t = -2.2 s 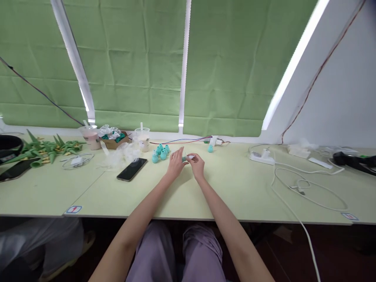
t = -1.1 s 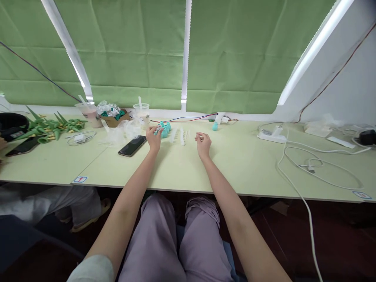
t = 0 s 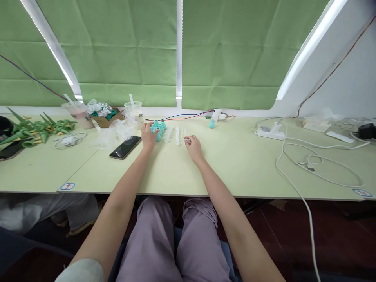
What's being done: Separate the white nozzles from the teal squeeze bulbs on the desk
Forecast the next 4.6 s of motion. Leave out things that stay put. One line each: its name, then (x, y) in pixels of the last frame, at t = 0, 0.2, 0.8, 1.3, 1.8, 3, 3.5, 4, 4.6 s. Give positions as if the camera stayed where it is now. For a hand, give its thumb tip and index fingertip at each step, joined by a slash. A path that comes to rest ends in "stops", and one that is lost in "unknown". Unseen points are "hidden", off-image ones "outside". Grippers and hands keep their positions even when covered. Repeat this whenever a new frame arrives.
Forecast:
teal squeeze bulb: (149, 137) (149, 137) (145, 132) (164, 135) (165, 134) (147, 133) (148, 135) stops
white nozzle: (188, 140) (193, 139) hidden hidden (202, 143) stops
clear plastic cap: hidden hidden hidden (168, 128) (169, 131) (152, 159) (146, 159) (164, 142) (165, 142)
left hand: (158, 129)/(153, 123) (151, 128)/(142, 124) (147, 130)/(143, 127) (167, 134)/(167, 128) (169, 134)/(168, 131) (149, 134)/(147, 132) (149, 135)/(148, 133) (149, 133)/(146, 130) (145, 131)/(143, 129)
right hand: (186, 141)/(183, 139) (193, 140)/(190, 138) (192, 138)/(191, 131) (168, 131)/(165, 127) (167, 129)/(170, 128) (162, 171)/(157, 162) (147, 163)/(144, 162) (163, 143)/(162, 140) (164, 143)/(164, 141)

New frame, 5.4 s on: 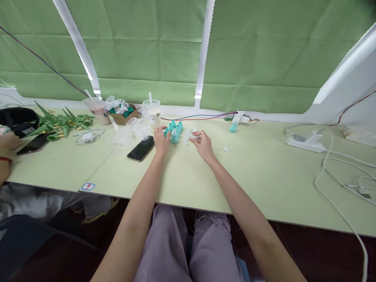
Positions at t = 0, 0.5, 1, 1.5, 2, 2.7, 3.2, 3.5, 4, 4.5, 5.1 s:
teal squeeze bulb: (175, 139) (175, 138) (175, 139) (174, 138) (173, 135) (184, 140) (189, 141) (189, 141) (189, 141) (172, 131) (176, 139)
clear plastic cap: (191, 137) (188, 142) (188, 141) (183, 144) (184, 144) hidden hidden hidden hidden (184, 146) (184, 146)
white nozzle: hidden hidden hidden hidden hidden (190, 137) (194, 137) (194, 138) (195, 138) (173, 125) (176, 133)
left hand: (169, 132)/(167, 128) (176, 136)/(175, 131) (176, 136)/(175, 132) (177, 136)/(175, 132) (177, 133)/(176, 130) (190, 137)/(190, 135) (194, 140)/(192, 137) (195, 141)/(193, 137) (194, 142)/(192, 137) (177, 129)/(174, 128) (179, 134)/(177, 133)
right hand: (192, 138)/(192, 135) (189, 143)/(186, 140) (188, 142)/(187, 137) (183, 145)/(180, 142) (184, 146)/(182, 142) (194, 137)/(188, 133) (197, 138)/(193, 137) (198, 138)/(195, 138) (197, 136)/(197, 138) (211, 131)/(212, 133) (235, 145)/(235, 143)

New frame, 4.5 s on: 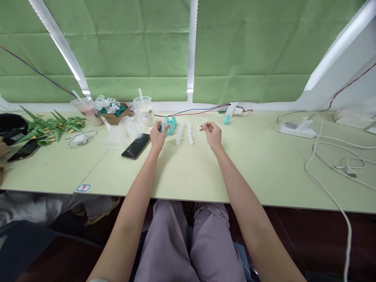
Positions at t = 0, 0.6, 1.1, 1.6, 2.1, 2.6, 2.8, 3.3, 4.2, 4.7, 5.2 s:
teal squeeze bulb: (164, 127) (170, 135) (171, 136) (168, 134) (168, 129) (165, 130) (165, 131) (167, 133) (184, 135) (186, 134) (162, 125)
white nozzle: (220, 141) (220, 141) (220, 141) hidden hidden hidden (216, 139) (194, 144) stops
white nozzle: (165, 121) (170, 129) (169, 130) (170, 129) (170, 125) (167, 126) (167, 128) (169, 129) (190, 134) (193, 131) (229, 117)
left hand: (169, 125)/(166, 124) (172, 130)/(170, 129) (172, 131)/(170, 130) (172, 132)/(171, 130) (172, 127)/(173, 125) (169, 128)/(167, 126) (169, 130)/(168, 128) (171, 130)/(169, 130) (189, 136)/(188, 130) (189, 135)/(187, 131) (167, 123)/(164, 123)
right hand: (204, 124)/(204, 127) (228, 137)/(227, 135) (225, 159)/(225, 160) (204, 140)/(204, 141) (197, 132)/(195, 130) (215, 143)/(217, 139) (215, 140)/(214, 138) (197, 146)/(193, 145) (188, 134)/(187, 130) (190, 132)/(191, 129) (225, 114)/(229, 110)

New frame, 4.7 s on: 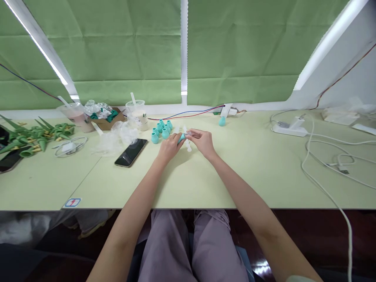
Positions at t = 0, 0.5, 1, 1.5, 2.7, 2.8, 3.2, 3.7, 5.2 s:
teal squeeze bulb: (182, 139) (157, 131) (161, 134) (163, 136) hidden hidden (164, 139) stops
white nozzle: (189, 135) (225, 119) (181, 143) hidden (187, 137) (189, 137) (186, 137) (185, 139) (187, 141)
left hand: (185, 140)/(183, 135) (161, 128)/(158, 128) (166, 133)/(164, 131) (167, 135)/(166, 133) (181, 136)/(183, 132) (185, 138)/(188, 134) (189, 139)/(187, 135) (187, 140)/(187, 137) (188, 143)/(187, 140)
right hand: (186, 136)/(186, 133) (221, 117)/(224, 112) (179, 147)/(178, 142) (174, 152)/(174, 150) (191, 136)/(190, 135) (192, 136)/(190, 135) (189, 137)/(187, 135) (187, 137)/(185, 137) (188, 139)/(188, 139)

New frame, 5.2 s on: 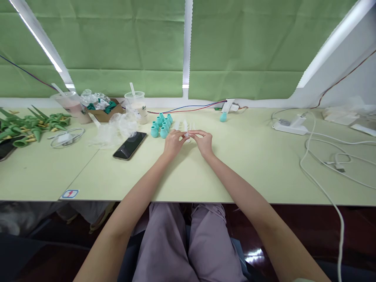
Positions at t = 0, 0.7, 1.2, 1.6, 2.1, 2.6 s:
white nozzle: (187, 136) (190, 139) (189, 143) stops
left hand: (188, 137)/(188, 134) (187, 138)/(189, 139) (187, 141)/(190, 142) (188, 142)/(190, 141) (188, 142)/(190, 142) (188, 141)/(189, 138)
right hand: (189, 133)/(188, 133) (201, 131)/(200, 132) (200, 134)/(198, 136) (199, 136)/(198, 136) (197, 136)/(195, 134) (192, 138)/(191, 138)

